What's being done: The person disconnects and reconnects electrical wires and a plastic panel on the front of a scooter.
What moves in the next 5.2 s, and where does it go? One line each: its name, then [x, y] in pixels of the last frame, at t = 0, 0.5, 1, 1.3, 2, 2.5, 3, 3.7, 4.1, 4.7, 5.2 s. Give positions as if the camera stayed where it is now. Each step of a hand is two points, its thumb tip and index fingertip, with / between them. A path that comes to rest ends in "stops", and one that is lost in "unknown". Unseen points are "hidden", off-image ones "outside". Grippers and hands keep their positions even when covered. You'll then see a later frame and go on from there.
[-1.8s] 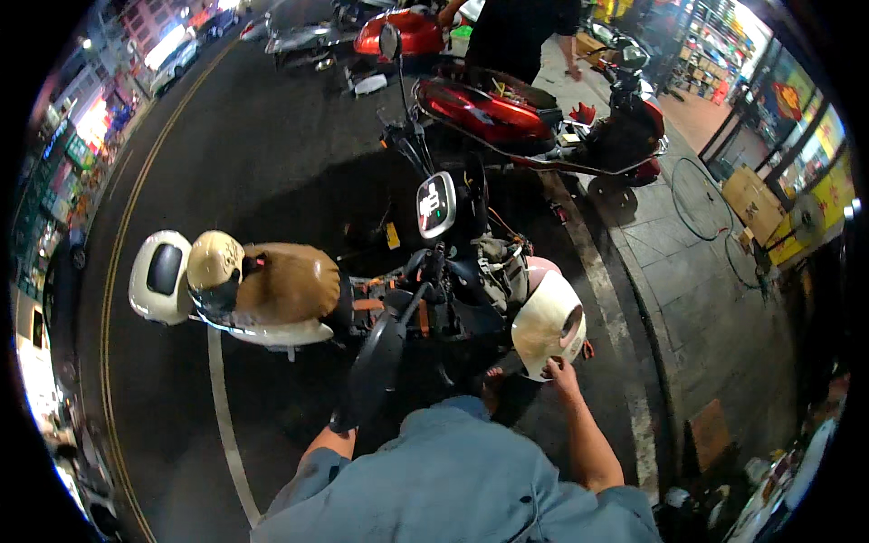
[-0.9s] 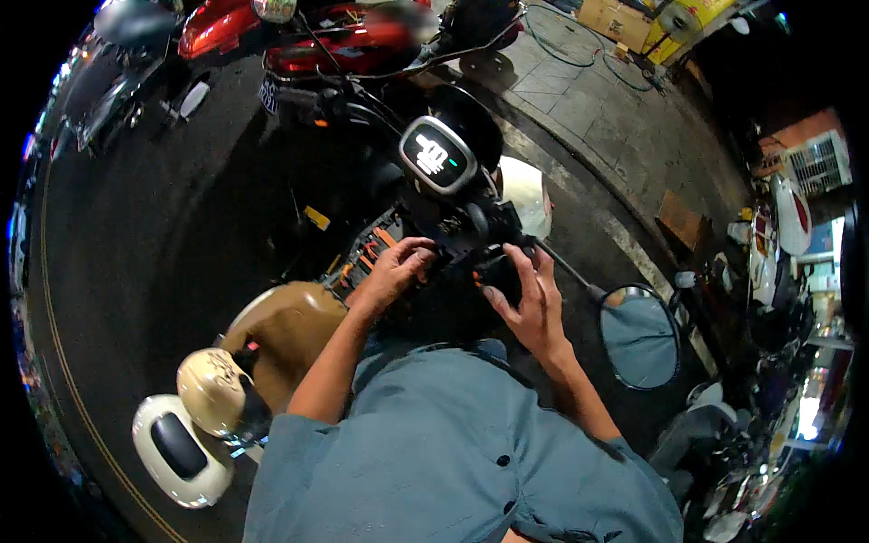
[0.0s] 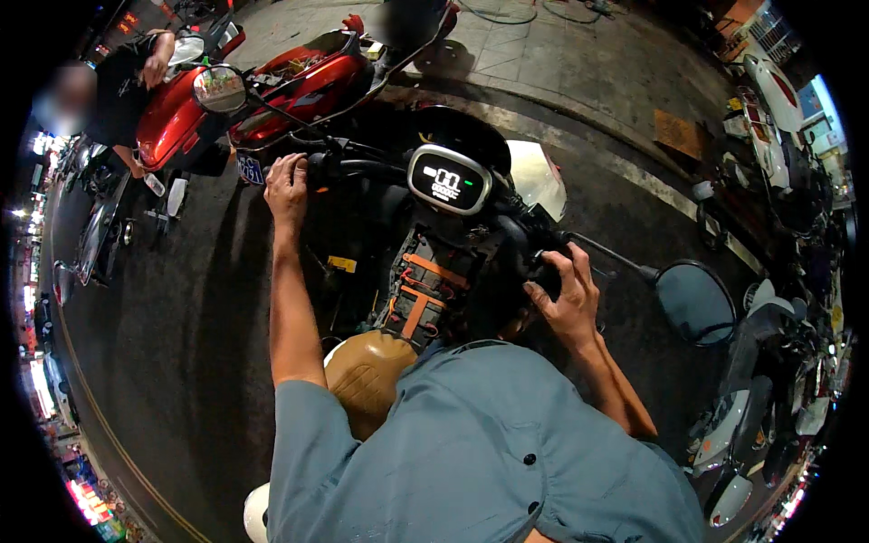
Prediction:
scooter handlebar with display and mirrors: [449, 181] [451, 177] [447, 181] [459, 175] [452, 176] [449, 148] [451, 185] [447, 178] [448, 182] [449, 154] [448, 191]
left hand: [303, 160]/[302, 154] [307, 159]/[305, 151] [328, 146]/[323, 140] [390, 193]/[373, 180] [486, 397]/[479, 388] [442, 479]/[445, 472] [427, 492]/[428, 488] [442, 504]/[442, 499] [434, 500]/[435, 495] stops
right hand: [530, 285]/[550, 253] [536, 281]/[553, 248] [548, 271]/[558, 234] [552, 249]/[560, 211] [506, 207]/[515, 165] [535, 202]/[559, 167] [526, 237]/[554, 198] [528, 233]/[551, 194] [530, 233]/[549, 193] [535, 210]/[554, 178] [521, 246]/[531, 236]

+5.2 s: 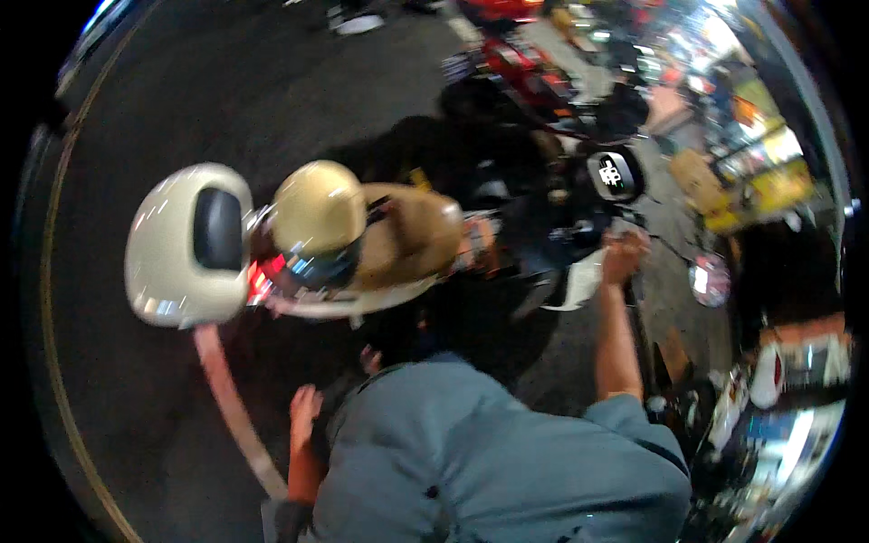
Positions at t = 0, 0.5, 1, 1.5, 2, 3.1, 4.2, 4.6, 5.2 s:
scooter handlebar with display and mirrors: [612, 174] [608, 179] [600, 184] [596, 183] [619, 186] [632, 183] [603, 187] [612, 172] [608, 175]
left hand: [310, 384]/[314, 385] [340, 374]/[343, 375] [348, 360]/[344, 362] [341, 320]/[345, 326] [358, 355]/[358, 357] [388, 343]/[385, 341] [386, 318]/[381, 315] [477, 184]/[476, 177] [554, 123]/[566, 100]
right hand: [613, 232]/[622, 232] [574, 125]/[588, 122] [559, 108]/[580, 114] [556, 107]/[576, 114] [574, 106]/[576, 113] [583, 118]/[585, 113] [563, 110]/[584, 117] [570, 201]/[573, 194] [608, 263]/[634, 264]

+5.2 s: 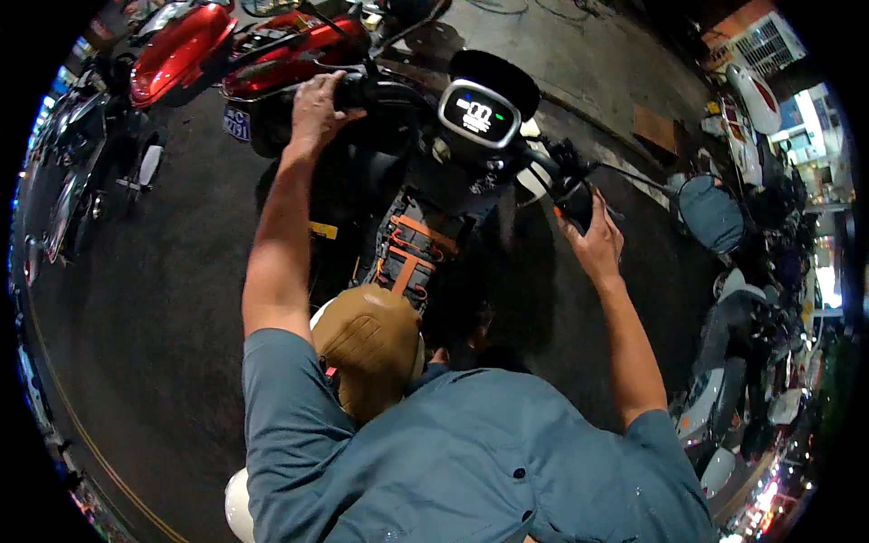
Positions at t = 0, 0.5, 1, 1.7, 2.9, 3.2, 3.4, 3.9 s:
left hand: [360, 110]/[343, 70] [349, 111]/[346, 69] [349, 111]/[346, 69] [347, 114]/[343, 69] [343, 110]/[334, 70] [355, 138]/[333, 116] [409, 240]/[412, 246] [638, 227]/[644, 226]
right hand: [564, 220]/[593, 188] [562, 211]/[593, 186] [554, 206]/[591, 182] [560, 207]/[591, 180] [559, 214]/[589, 181] [551, 222]/[564, 183] [576, 267]/[568, 234] [630, 253]/[629, 237]

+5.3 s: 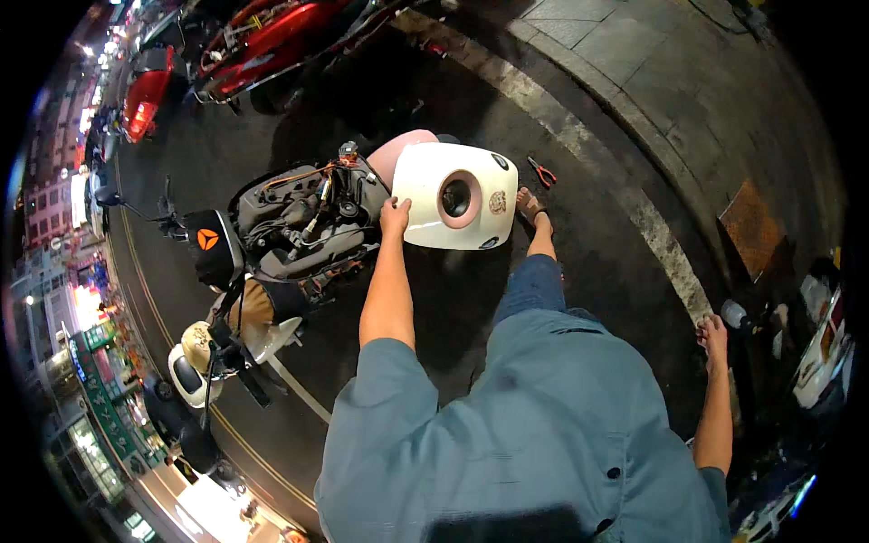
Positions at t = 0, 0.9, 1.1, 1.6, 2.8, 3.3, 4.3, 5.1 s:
cream scooter front panel with headlight: [455, 197] [523, 203] [531, 200] [537, 178] [571, 173] [568, 173] [565, 171] [546, 172]
black headlight cable with white plug: hidden [461, 192] [467, 186] [490, 152] [524, 126] [500, 146] [567, 96] [477, 64]
left hand: [408, 202]/[393, 200] [509, 225]/[503, 225] [532, 217]/[527, 220] [552, 193]/[545, 197] [603, 243]/[603, 234] [609, 243]/[608, 235] [608, 236]/[604, 229] [583, 207]/[575, 207]
right hand: [705, 319]/[702, 317] [695, 212]/[693, 215] [694, 184]/[692, 188] [664, 134]/[666, 141] [575, 187]/[572, 188] [524, 163]/[523, 172] [572, 119]/[583, 131] [521, 120]/[533, 135]

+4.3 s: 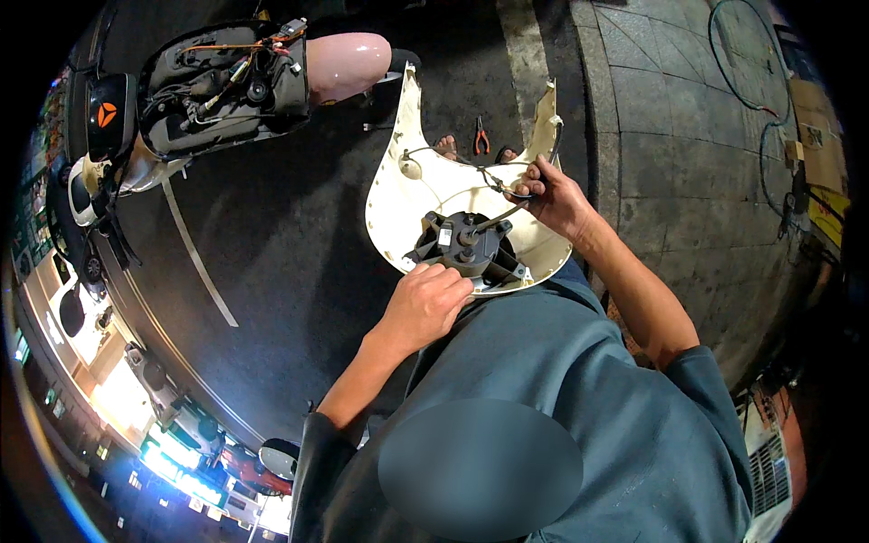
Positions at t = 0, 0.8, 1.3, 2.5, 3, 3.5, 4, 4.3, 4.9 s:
cream scooter front panel with headlight: [467, 217] [428, 223] [314, 163] [280, 71] [282, 79] stops
black headlight cable with white plug: [555, 129] [478, 32] [314, 8] [324, 37] [314, 28] [313, 19] [257, 71] [256, 81] [260, 82]
scooter harness wire with white socket: hidden hidden hidden hidden hidden [300, 79] [261, 80] [266, 92] [267, 96]
left hand: [463, 300]/[463, 292] [452, 268]/[444, 263] [360, 183]/[352, 184] [315, 116]/[315, 119] [294, 98]/[300, 100] [291, 83]/[302, 81] [239, 80]/[255, 70] [247, 81]/[261, 75] [251, 80]/[261, 79]
right hand: [539, 152]/[537, 174] [469, 130]/[469, 153] [334, 74]/[348, 83] [326, 68]/[334, 62] [307, 70]/[310, 76] [317, 49]/[325, 56] [286, 86]/[302, 92] [270, 89]/[289, 90] [283, 88]/[296, 87]

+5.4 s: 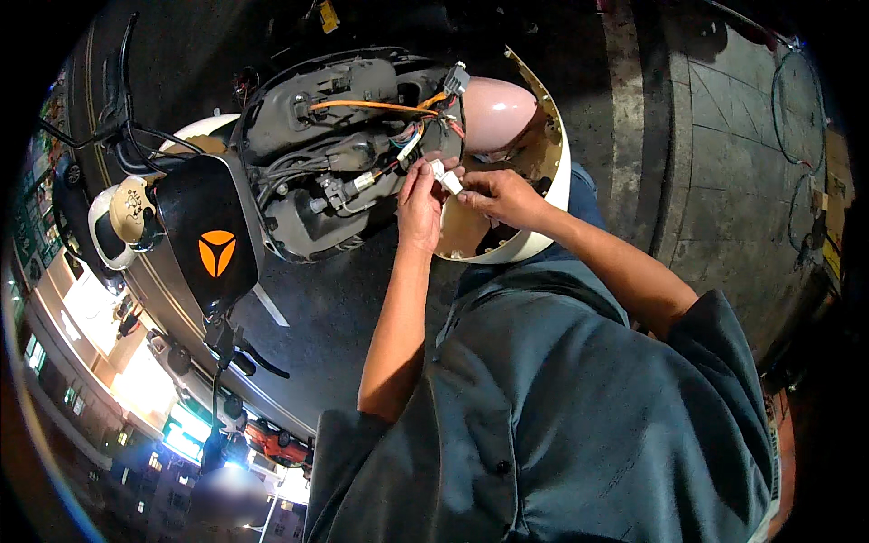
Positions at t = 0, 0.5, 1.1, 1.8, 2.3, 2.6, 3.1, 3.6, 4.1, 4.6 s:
cream scooter front panel with headlight: [505, 214] [505, 214] [505, 214] [505, 214] [505, 214] [505, 214] [505, 214] [501, 207] [520, 172] [435, 132]
black headlight cable with white plug: [452, 183] [454, 196] [452, 181] [460, 173] [462, 165] [463, 167] [454, 171] [445, 160] hidden hidden
scooter harness wire with white socket: [437, 168] [438, 174] [441, 168] [451, 164] [455, 160] [456, 163] [449, 168] [440, 155] hidden hidden
left hand: [433, 167]/[438, 154] [445, 180]/[433, 155] [431, 168]/[442, 156] [445, 165]/[446, 153] [450, 166]/[448, 156] [455, 164]/[453, 162] [446, 176]/[446, 168] [507, 241]/[496, 230] [479, 195]/[473, 197] [331, 168]/[352, 162]
right hand: [461, 201]/[463, 192] [469, 212]/[471, 200] [460, 197]/[465, 187] [459, 183]/[471, 178] [463, 175]/[473, 171] [464, 176]/[465, 158] [453, 177]/[456, 164] [442, 166]/[447, 160] [471, 137]/[462, 102] [521, 133]/[518, 139]

